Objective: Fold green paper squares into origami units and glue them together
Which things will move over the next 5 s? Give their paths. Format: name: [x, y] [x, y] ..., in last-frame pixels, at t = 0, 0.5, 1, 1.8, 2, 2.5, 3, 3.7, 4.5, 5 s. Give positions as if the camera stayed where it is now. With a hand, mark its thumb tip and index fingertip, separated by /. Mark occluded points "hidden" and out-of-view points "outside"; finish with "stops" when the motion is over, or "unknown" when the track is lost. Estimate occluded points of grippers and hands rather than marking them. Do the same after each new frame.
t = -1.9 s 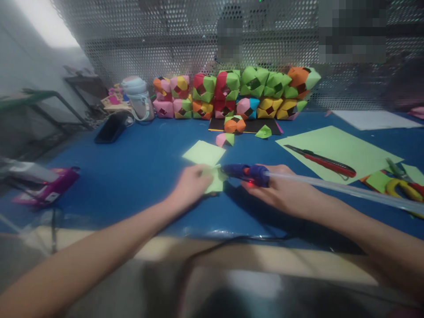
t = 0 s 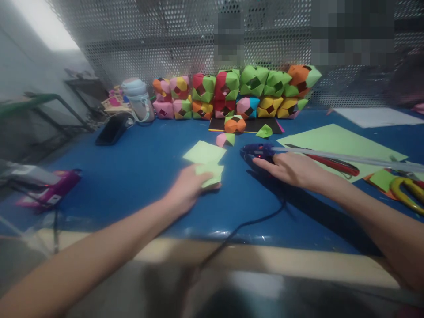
pale green origami unit: [211, 175] [224, 186] [227, 187] [228, 191] [227, 191] [230, 199] [229, 198] [228, 191] [225, 189] [217, 179]
left hand: [217, 174]/[216, 170] [228, 182]/[222, 182] [225, 180]/[223, 181] [228, 183]/[225, 184] [225, 183]/[223, 183] [228, 184]/[227, 187] [226, 183]/[224, 191] [227, 183]/[218, 187] [229, 184]/[227, 183] [219, 178]/[219, 174]
right hand: [259, 165]/[274, 177] [232, 181]/[234, 183] [233, 184]/[232, 181] [237, 185]/[231, 188] [234, 184]/[228, 182] [234, 185]/[234, 189] stops

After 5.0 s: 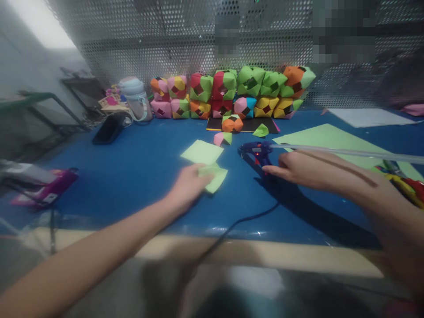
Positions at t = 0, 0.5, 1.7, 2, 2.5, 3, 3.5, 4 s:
blue hot glue gun: [258, 150] [254, 149] [237, 181] [237, 181] [243, 176] [247, 171] stops

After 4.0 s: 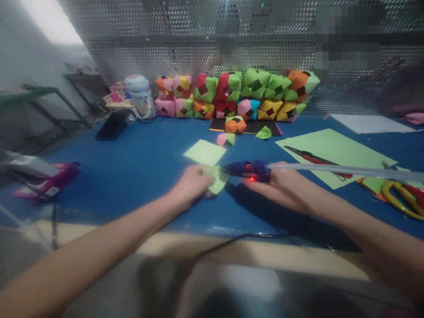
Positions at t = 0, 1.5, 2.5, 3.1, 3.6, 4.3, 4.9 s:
blue hot glue gun: [252, 170] [266, 150] stops
pale green origami unit: [216, 178] [214, 173] [225, 187] [226, 190] [227, 185] [225, 183] [222, 181]
left hand: [215, 182]/[220, 178] [219, 174]/[216, 168] [224, 178]/[223, 180] [225, 179]/[224, 181] [220, 181]/[218, 182] [222, 180]/[219, 181] [222, 176]/[222, 179]
right hand: [245, 180]/[254, 189] [267, 171]/[295, 180] [234, 181]/[230, 183] [232, 180]/[230, 184] [232, 176]/[227, 177] [233, 179]/[234, 187] [234, 179]/[235, 188]

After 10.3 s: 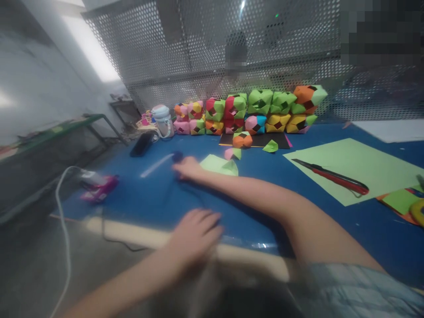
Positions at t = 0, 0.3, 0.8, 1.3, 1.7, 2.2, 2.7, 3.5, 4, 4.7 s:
pale green origami unit: [229, 168] [229, 168] [229, 168] [229, 168] [229, 168] [229, 168] [240, 162] [256, 153] [256, 154] [259, 149]
bright green origami unit: [271, 147] [271, 147] [271, 147] [272, 144] [269, 147] [269, 167] [262, 172] [262, 181] [261, 183] [266, 189]
left hand: [213, 243]/[222, 237] [205, 242]/[206, 241] [163, 227]/[157, 233] [220, 196]/[219, 194] [227, 166]/[223, 162] unknown
right hand: [173, 167]/[178, 174] [172, 168]/[178, 174] [230, 146]/[229, 146] [279, 142]/[278, 139] [271, 148]/[269, 148] [270, 167]/[269, 168] [262, 172]/[261, 174] [265, 176]/[262, 178] [263, 176]/[257, 178] [262, 153]/[258, 153]

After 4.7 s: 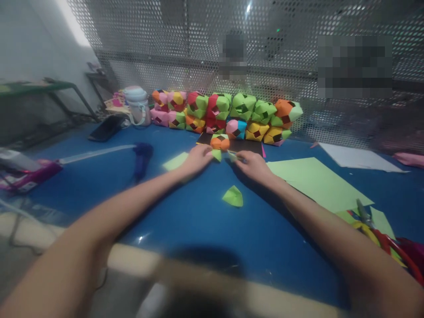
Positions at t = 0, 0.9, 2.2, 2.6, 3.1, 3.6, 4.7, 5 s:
pale green origami unit: [232, 156] [241, 160] [241, 160] [241, 160] [241, 158] [234, 152] [256, 145] [256, 145]
bright green origami unit: [233, 197] [245, 185] [250, 169] stops
pale green paper square: [176, 162] [194, 165] [216, 170] [222, 180] [217, 196] [217, 199] [217, 183] [222, 195]
left hand: [213, 155]/[214, 154] [198, 174]/[192, 163] [202, 180]/[212, 169] [209, 191]/[217, 182] [204, 185]/[208, 174] [203, 188]/[210, 179] [203, 175]/[206, 174] [208, 187]/[211, 187]
right hand: [235, 161]/[231, 160] [242, 180]/[238, 179] [225, 172]/[220, 177] [226, 174]/[217, 180] [230, 170]/[228, 169] [243, 158]/[235, 160] [228, 178]/[231, 180] [227, 187]/[227, 186]

